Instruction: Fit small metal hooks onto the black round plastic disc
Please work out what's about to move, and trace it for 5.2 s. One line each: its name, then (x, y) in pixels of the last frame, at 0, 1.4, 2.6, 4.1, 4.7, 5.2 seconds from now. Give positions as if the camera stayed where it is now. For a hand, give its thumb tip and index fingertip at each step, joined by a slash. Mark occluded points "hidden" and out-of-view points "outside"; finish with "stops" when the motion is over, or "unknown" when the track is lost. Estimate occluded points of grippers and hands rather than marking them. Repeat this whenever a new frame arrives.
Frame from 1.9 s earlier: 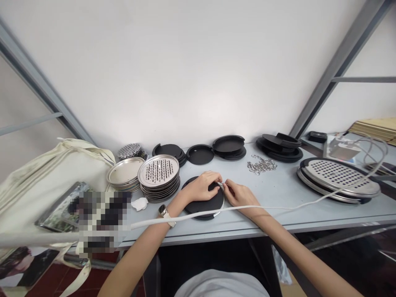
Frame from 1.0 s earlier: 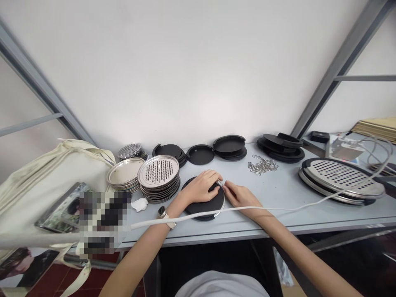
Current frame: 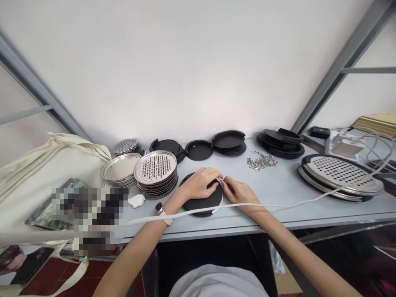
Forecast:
black round plastic disc with metal rim: (201, 195) (199, 182) stops
small metal hook: (220, 181) (218, 169) (213, 169) stops
left hand: (217, 184)/(224, 181) (214, 172)/(216, 163) (208, 170)/(213, 163) stops
right hand: (222, 184)/(224, 189) (222, 171)/(223, 176) (214, 170)/(219, 174) stops

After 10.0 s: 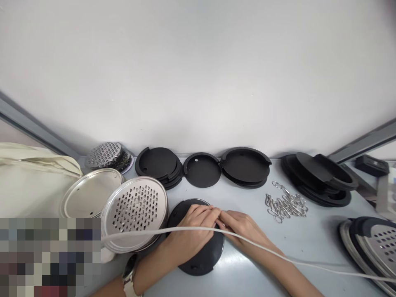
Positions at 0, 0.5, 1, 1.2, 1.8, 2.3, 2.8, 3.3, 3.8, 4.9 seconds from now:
right hand: (219, 221)/(221, 227) (219, 221)/(220, 226) (220, 224)/(219, 226) (220, 222)/(219, 225) (222, 218)/(229, 230) (221, 217)/(223, 227) (221, 219)/(223, 231) (221, 219)/(230, 235) stops

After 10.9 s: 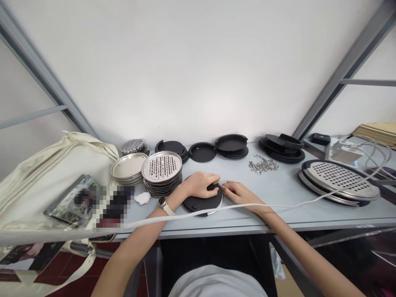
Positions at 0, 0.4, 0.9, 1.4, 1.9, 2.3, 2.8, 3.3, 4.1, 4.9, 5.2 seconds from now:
left hand: (217, 190)/(216, 186) (218, 189)/(218, 187) (218, 189)/(218, 188) (219, 189)/(218, 187) (219, 188)/(218, 187) (219, 184)/(216, 186) (220, 177)/(219, 182) (223, 181)/(223, 184) (224, 184)/(223, 184) (217, 189)/(213, 186) (220, 190)/(217, 189)
right hand: (222, 188)/(228, 199) (221, 187)/(224, 198) (221, 187)/(226, 198) (221, 187)/(226, 195) (222, 188)/(226, 190) (222, 187)/(226, 191) (222, 188)/(225, 191) (224, 186)/(226, 191) stops

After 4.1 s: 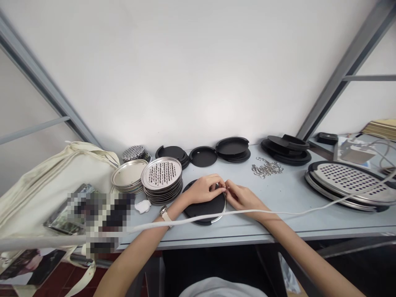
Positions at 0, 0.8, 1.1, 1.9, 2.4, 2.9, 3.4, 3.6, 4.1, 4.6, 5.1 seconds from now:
left hand: (225, 190)/(224, 190) (219, 195)/(214, 192) (222, 197)/(218, 195) (222, 197)/(219, 194) (222, 198)/(220, 194) (222, 198)/(219, 195) (223, 198)/(219, 195) (222, 198)/(218, 195) (223, 198)/(225, 192) (222, 198)/(223, 194) (223, 197)/(222, 194)
right hand: (226, 193)/(229, 196) (226, 189)/(232, 197) (226, 189)/(231, 198) (225, 191)/(228, 200) (225, 191)/(233, 203) (228, 196)/(237, 203) (227, 193)/(230, 203) stops

